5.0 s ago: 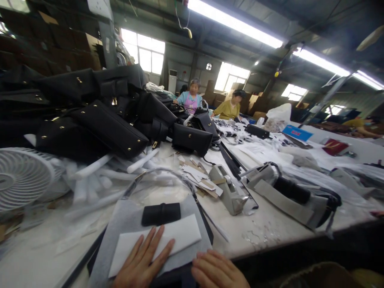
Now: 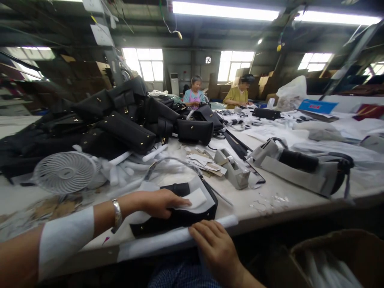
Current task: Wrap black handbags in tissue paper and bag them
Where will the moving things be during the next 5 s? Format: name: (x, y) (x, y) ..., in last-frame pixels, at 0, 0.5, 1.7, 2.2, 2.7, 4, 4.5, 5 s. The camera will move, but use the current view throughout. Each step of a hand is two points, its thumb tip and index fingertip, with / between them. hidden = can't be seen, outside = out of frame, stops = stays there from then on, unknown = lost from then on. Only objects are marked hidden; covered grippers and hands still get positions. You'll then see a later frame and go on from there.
long white tissue paper strip: (180, 236) (175, 221) (207, 187) (190, 173) (191, 172) (194, 188) (196, 197) (200, 210)
left hand: (166, 214)/(192, 204) (167, 215)/(192, 204) (178, 217)/(192, 211) unknown
right hand: (201, 239)/(190, 229) (188, 229)/(178, 219) (198, 186)/(196, 188) (185, 174)/(188, 173) (185, 175)/(187, 172) (199, 200)/(185, 188) (199, 224)/(187, 217) unknown

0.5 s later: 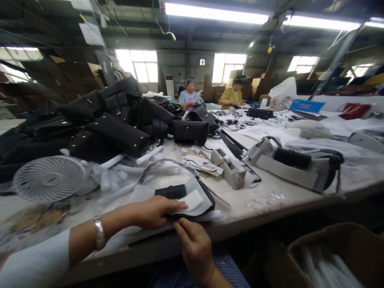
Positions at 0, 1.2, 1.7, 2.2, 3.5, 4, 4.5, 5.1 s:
black handbag with tissue and white padding: (173, 203) (164, 210) stops
long white tissue paper strip: (171, 226) (204, 188) (186, 175) (187, 174) (191, 189) (193, 199) (197, 212) (200, 225)
left hand: (162, 220)/(189, 207) (175, 221)/(189, 213) unknown
right hand: (185, 233)/(174, 223) (195, 187)/(192, 190) (181, 176)/(185, 174) (181, 176)/(183, 173) (196, 201)/(181, 190) (196, 227)/(183, 220) unknown

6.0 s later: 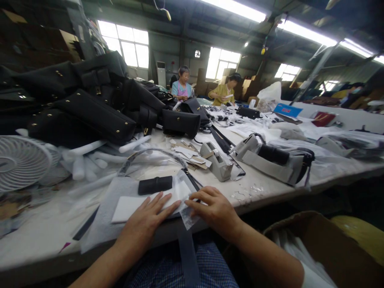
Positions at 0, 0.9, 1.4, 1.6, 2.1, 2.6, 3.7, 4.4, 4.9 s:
long white tissue paper strip: (186, 204) (180, 191) (182, 192) (181, 191) (181, 189) (182, 189) (183, 186) (186, 204) (183, 198)
left hand: (149, 217)/(179, 202) (151, 217)/(176, 198) (150, 215)/(178, 199) (150, 215)/(177, 199) (150, 214)/(177, 199) (154, 218)/(180, 199) (166, 210)/(181, 199) stops
right hand: (191, 211)/(187, 203) (181, 200)/(180, 199) (185, 203)/(183, 202) (188, 203)/(183, 199) (185, 208)/(182, 201) (186, 205)/(182, 203) (185, 198)/(187, 203) (192, 235)/(184, 233) (196, 228)/(189, 226)

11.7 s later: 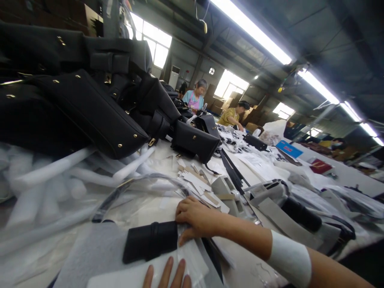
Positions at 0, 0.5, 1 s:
long white tissue paper strip: (191, 244) (193, 263) (199, 279)
right hand: (179, 246)/(178, 228) (190, 253)/(177, 250) outside/(186, 271)

